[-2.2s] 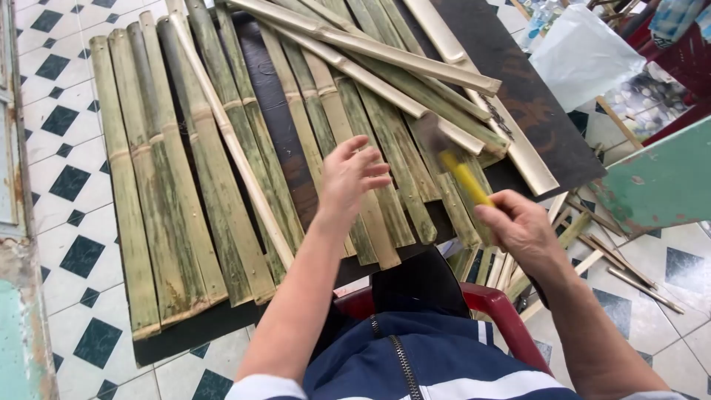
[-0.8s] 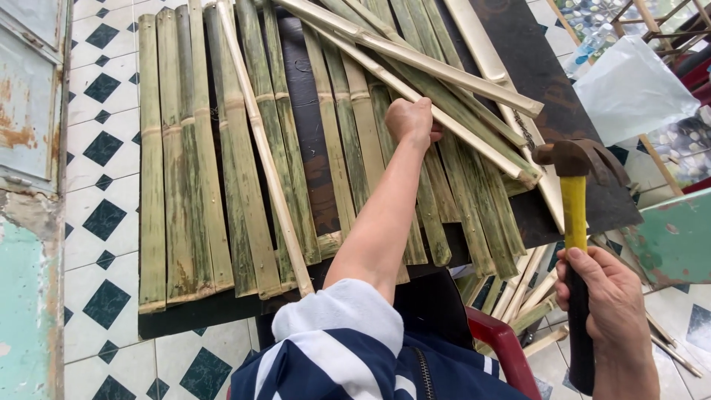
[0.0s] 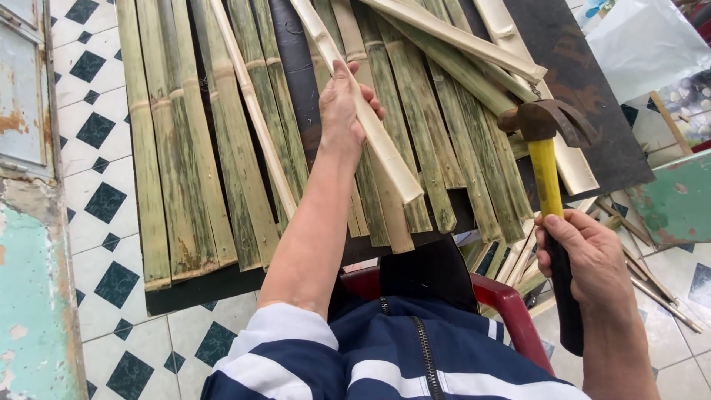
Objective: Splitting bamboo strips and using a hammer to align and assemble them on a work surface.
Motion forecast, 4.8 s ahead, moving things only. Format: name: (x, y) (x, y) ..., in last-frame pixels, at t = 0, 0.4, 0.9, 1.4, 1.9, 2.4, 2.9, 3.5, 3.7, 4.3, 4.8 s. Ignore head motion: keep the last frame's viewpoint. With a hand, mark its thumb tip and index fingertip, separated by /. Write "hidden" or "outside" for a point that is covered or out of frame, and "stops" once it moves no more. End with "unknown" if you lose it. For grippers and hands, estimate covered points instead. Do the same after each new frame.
claw hammer with yellow and black handle: (553, 218) (515, 238) (491, 247) (475, 224) (495, 218) (503, 218) (509, 217) (504, 178) (498, 165) (507, 151) (505, 170)
bamboo strip, pale inside and light green outside: (342, 73) (319, 99) (322, 106) (328, 98) (332, 99) (334, 102) (334, 104) (333, 105) (341, 100) (339, 108) (315, 129)
left hand: (336, 60)/(357, 67) (310, 82)/(326, 85) (329, 105)/(330, 100) (334, 94)/(340, 92) (341, 96)/(342, 86) (339, 96)/(344, 90) (340, 97)/(337, 86) (343, 98)/(341, 87) (349, 99)/(331, 90) (344, 102)/(321, 90) (383, 201)/(380, 195)
right hand: (549, 217)/(535, 223) (504, 245)/(495, 246) (474, 260)/(474, 258) (446, 237)/(462, 226) (466, 234)/(488, 220) (473, 232)/(493, 219) (482, 230)/(473, 193) (483, 193)/(460, 169) (479, 182)/(449, 159) (495, 165)/(467, 155) (492, 190)/(467, 167)

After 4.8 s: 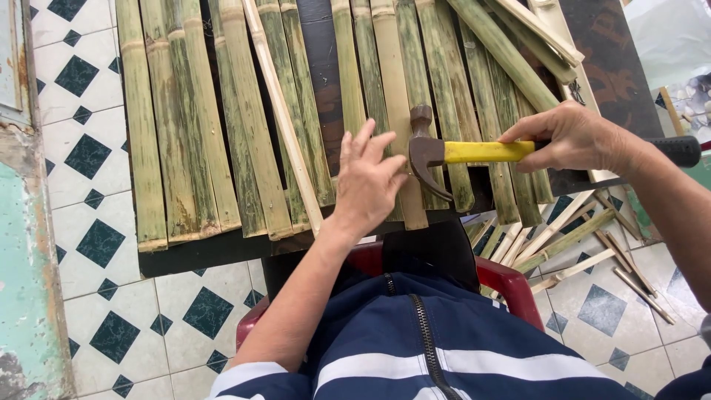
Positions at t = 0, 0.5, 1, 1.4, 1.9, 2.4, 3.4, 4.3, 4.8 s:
claw hammer with yellow and black handle: (534, 151) (528, 157) (518, 161) (514, 162) (504, 138) (498, 142) stops
bamboo strip, pale inside and light green outside: (350, 83) (351, 59) stops
pale cream bamboo strip: (513, 9) (513, 9) (513, 9) (513, 9) (513, 9) (513, 9) outside outside outside
wide green bamboo strip: (502, 50) (502, 50) (502, 50) (502, 50) (502, 50) (502, 50) (533, 25) (615, 38) (617, 30)
left hand: (407, 173)/(405, 167) (410, 176)/(401, 181) (405, 166)/(402, 141) (402, 160)/(399, 160) (401, 174)/(400, 181) (319, 155)/(319, 155) (323, 156)/(320, 159) stops
right hand: (523, 171)/(498, 144) (518, 172)/(500, 149) (504, 179)/(490, 148) (497, 179)/(485, 151) (484, 150)/(486, 123) (481, 54)/outside (502, 79)/(517, 69) (601, 89)/(613, 99) (618, 88)/(634, 93)

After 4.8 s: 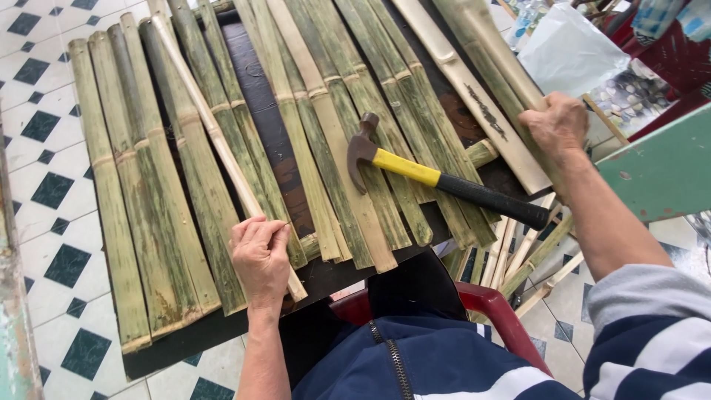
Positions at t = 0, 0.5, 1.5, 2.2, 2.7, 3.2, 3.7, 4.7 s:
bamboo strip, pale inside and light green outside: (294, 129) (294, 129) (294, 129) (317, 113) (325, 103) (328, 66) (328, 67) (339, 63)
narrow bamboo strip: (222, 150) (222, 150) (222, 150) (222, 150) (222, 150) (227, 156) (220, 171) (181, 183)
pale cream bamboo strip: (502, 58) (396, 47) (342, 55) (275, 100) (294, 91) (320, 58) (323, 55) (332, 51)
wide green bamboo strip: (494, 80) (459, 70) stops
bamboo strip, dark green outside and pale inside: hidden (399, 54) (349, 61) hidden hidden hidden hidden hidden
left hand: (287, 226)/(287, 229) (293, 215)/(292, 217) (297, 171)/(299, 171) (348, 131)/(348, 134) (340, 137)/(341, 135) (246, 174)/(251, 177) (236, 183)/(235, 183) (206, 197)/(208, 198)
right hand: (527, 114)/(540, 115) (461, 93)/(474, 87) (420, 108)/(433, 97) (365, 179)/(372, 154) (389, 168)/(376, 124) (413, 112)/(399, 91) (399, 105)/(399, 86) (387, 99)/(393, 76)

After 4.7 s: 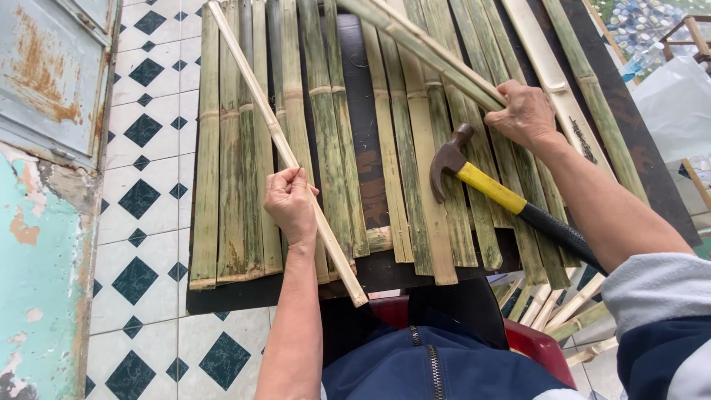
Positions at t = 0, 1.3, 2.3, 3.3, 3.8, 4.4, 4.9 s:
bamboo strip, pale inside and light green outside: (450, 71) (487, 92) stops
narrow bamboo strip: (284, 150) (364, 124) (364, 127) (364, 155) (364, 156) (364, 147) (361, 131)
pale cream bamboo strip: (450, 58) (471, 169) stops
left hand: (301, 168)/(303, 170) (374, 129)/(371, 130) (367, 154)/(371, 150) (357, 171)/(362, 174) (356, 171)/(362, 173) (240, 266)/(227, 268) (217, 284)/(205, 302)
right hand: (486, 115)/(497, 95) (435, 189)/(423, 169) (377, 214)/(377, 174) (361, 208)/(367, 186) (370, 200)/(368, 179) (376, 202)/(372, 182) (370, 204)/(369, 188)

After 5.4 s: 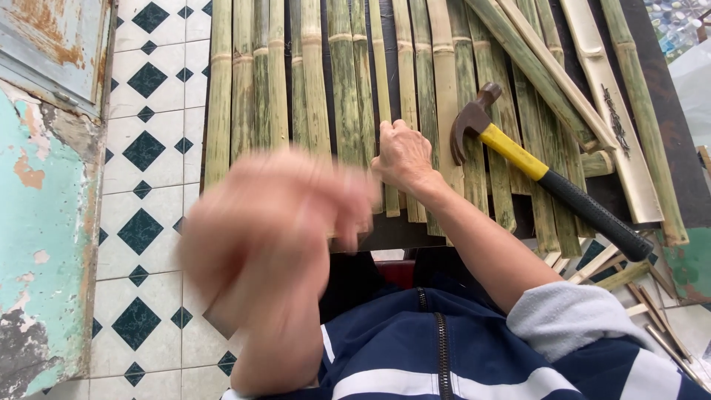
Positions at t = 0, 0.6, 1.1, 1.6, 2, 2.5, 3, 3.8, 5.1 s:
bamboo strip, pale inside and light green outside: (522, 61) (522, 61) (522, 61) (522, 61) (522, 61) (522, 61) (522, 61) (435, 2) outside
wide green bamboo strip: (633, 80) (633, 80) (665, 91) (693, 65) (540, 27) (445, 22) (420, 34) stops
bamboo strip, dark green outside and pale inside: hidden hidden hidden hidden hidden hidden hidden (501, 7) outside
left hand: (305, 217)/(325, 235) (389, 150)/(389, 148) (397, 152)/(396, 154) (394, 148)/(395, 154) (391, 146)/(393, 151) (392, 145)/(392, 144) stops
right hand: (390, 157)/(387, 148) (580, 94)/(593, 84) (634, 126)/(657, 120) (669, 111)/(677, 115) (574, 67)/(570, 66) (492, 63)/(492, 50) (499, 34)/(515, 19) (474, 42)/(468, 35) (488, 30)/(469, 21)

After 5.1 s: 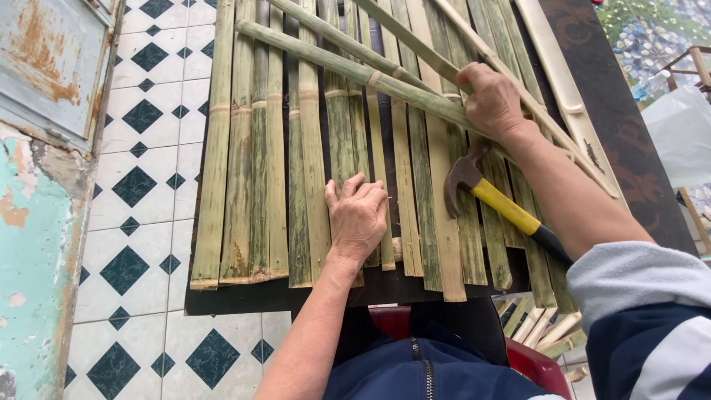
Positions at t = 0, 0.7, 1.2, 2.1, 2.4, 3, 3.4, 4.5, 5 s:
claw hammer with yellow and black handle: (534, 228) (534, 228) (534, 228) (534, 228) (534, 228) (534, 228) (534, 228) (534, 228) (530, 267)
bamboo strip, pale inside and light green outside: (394, 70) (394, 70) (394, 70) (394, 70) (394, 108) (350, 143) stops
pale cream bamboo strip: (513, 83) (513, 83) (503, 67) (431, 75) (431, 75) (431, 75) (425, 78) (417, 102) (417, 102)
wide green bamboo strip: (409, 93) (398, 94) (376, 126) (376, 126) (381, 121) (374, 158) stops
bamboo strip, dark green outside and pale inside: (439, 63) (372, 76) (360, 109) (360, 109) (365, 109) (339, 151) stops
right hand: (477, 92)/(460, 83) (430, 101)/(413, 89) (506, 81)/(520, 73) (464, 81)/(465, 71) (400, 143)/(390, 109) (407, 138)/(405, 126) (468, 94)/(446, 78) (471, 189)/(487, 170) (467, 251)/(469, 236)

